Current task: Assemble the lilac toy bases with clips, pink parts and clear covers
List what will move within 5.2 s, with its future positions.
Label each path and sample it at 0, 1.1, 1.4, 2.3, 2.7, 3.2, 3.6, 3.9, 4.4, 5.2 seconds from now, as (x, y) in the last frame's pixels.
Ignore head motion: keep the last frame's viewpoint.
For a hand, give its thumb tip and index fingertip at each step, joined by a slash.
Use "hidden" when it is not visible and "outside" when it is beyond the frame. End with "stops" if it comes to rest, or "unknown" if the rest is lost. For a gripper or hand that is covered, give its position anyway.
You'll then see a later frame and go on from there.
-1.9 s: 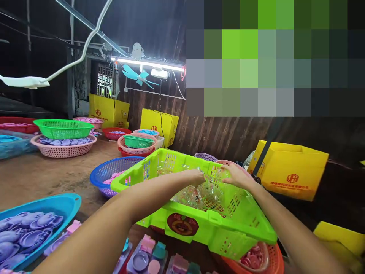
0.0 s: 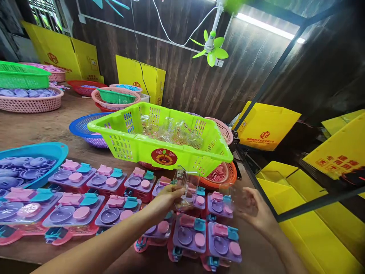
clear plastic cover: (237, 200) hidden hidden (217, 201) stops
clear plastic cover: (185, 189) (202, 207) (196, 198) stops
clear plastic cover: hidden hidden hidden hidden (197, 145) (202, 132) (191, 130) (145, 191) (159, 189) hidden
clear plastic cover: hidden hidden hidden hidden hidden (159, 89) (151, 187) (127, 236) (127, 212) (138, 189)
left hand: (190, 192)/(193, 194) (193, 213)/(193, 229) (171, 171)/(171, 176) (166, 128)/(174, 119) (165, 125)/(168, 123) (149, 78)/(141, 86) (132, 143)/(152, 149) (111, 189)/(123, 201) (108, 189)/(114, 199) (118, 176)/(120, 183)
right hand: (236, 213)/(239, 193) (211, 209)/(200, 207) (205, 204)/(199, 181) (201, 135)/(197, 128) (195, 140)/(195, 141) (204, 119)/(203, 123) (190, 119)/(187, 123) (142, 176)/(141, 171) (159, 197)/(158, 171) (145, 199)/(126, 190)

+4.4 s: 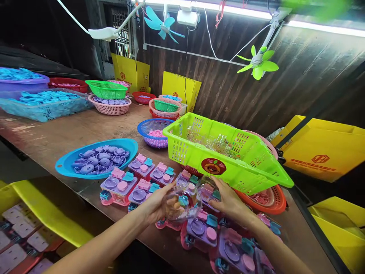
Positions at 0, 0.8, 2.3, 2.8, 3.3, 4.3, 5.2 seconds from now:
clear plastic cover: (182, 204) (189, 187) (186, 181) stops
clear plastic cover: hidden hidden hidden hidden (235, 125) (161, 171) (160, 175)
clear plastic cover: hidden hidden hidden hidden (179, 124) (130, 162) (138, 159)
left hand: (177, 181)/(182, 191) (178, 172)/(181, 178) (217, 133)/(218, 127) (207, 128)/(210, 127) (177, 106)/(180, 113) (116, 150)/(127, 158) (135, 146)/(135, 154)
right hand: (212, 199)/(210, 175) (203, 197)/(193, 186) (242, 149)/(237, 145) (235, 157)/(233, 154) (250, 121)/(246, 127) (161, 173)/(166, 159) (148, 171)/(150, 148)

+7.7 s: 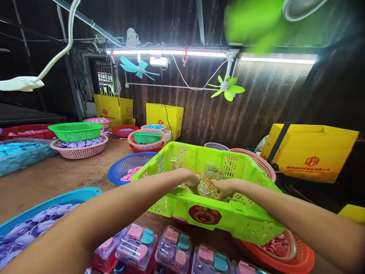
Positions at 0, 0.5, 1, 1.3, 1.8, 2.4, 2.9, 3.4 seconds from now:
clear plastic cover: hidden (222, 183) (228, 175) (221, 162) (148, 158) outside hidden hidden
clear plastic cover: hidden hidden hidden hidden hidden (181, 158) outside outside
left hand: (208, 192)/(204, 185) (204, 199)/(195, 193) unknown
right hand: (218, 201)/(212, 185) (236, 181)/(229, 177) (237, 166)/(232, 157) (232, 156)/(228, 148) (181, 162)/(181, 164) (181, 153)/(182, 156) outside outside

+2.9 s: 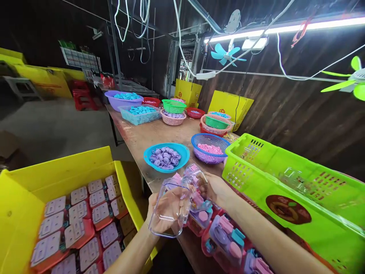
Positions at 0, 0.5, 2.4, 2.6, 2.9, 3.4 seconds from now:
clear plastic cover: (170, 207) (153, 196) (207, 206) (205, 208) (206, 206) (205, 203)
clear plastic cover: (194, 183) (175, 180) (181, 181) stops
clear plastic cover: hidden hidden hidden hidden (285, 140) (264, 240)
left hand: (160, 193)/(186, 188) (145, 188)/(162, 181) (201, 210)/(222, 203) (197, 210)/(220, 202) (202, 214)/(221, 196) (275, 262)/(320, 271)
right hand: (198, 175)/(198, 179) (177, 189)/(183, 169) (279, 171)/(274, 173) (276, 172)/(275, 174) (295, 143)/(289, 142) (273, 230)/(258, 224)

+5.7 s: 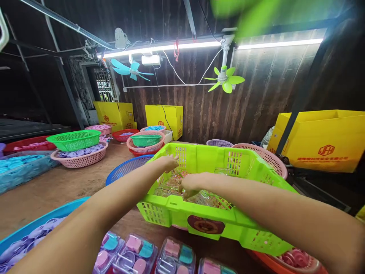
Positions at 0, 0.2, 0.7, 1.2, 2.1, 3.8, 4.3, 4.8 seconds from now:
clear plastic cover: hidden hidden (201, 162) hidden outside hidden outside outside
clear plastic cover: hidden hidden (179, 144) (177, 181) outside hidden outside outside
left hand: (165, 173)/(179, 168) (171, 176)/(183, 163) (182, 149)/(179, 133) unknown

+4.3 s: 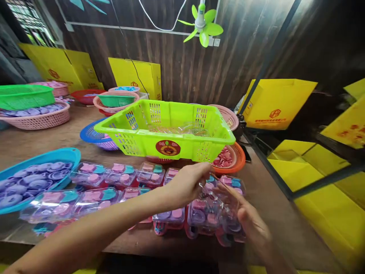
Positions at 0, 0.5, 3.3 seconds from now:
clear plastic cover: (217, 198) (263, 236) (228, 217)
left hand: (204, 181)/(214, 179) (244, 246)/(241, 245) unknown
right hand: (246, 214)/(224, 185) (271, 244)/(277, 208) (232, 218)/(239, 202)

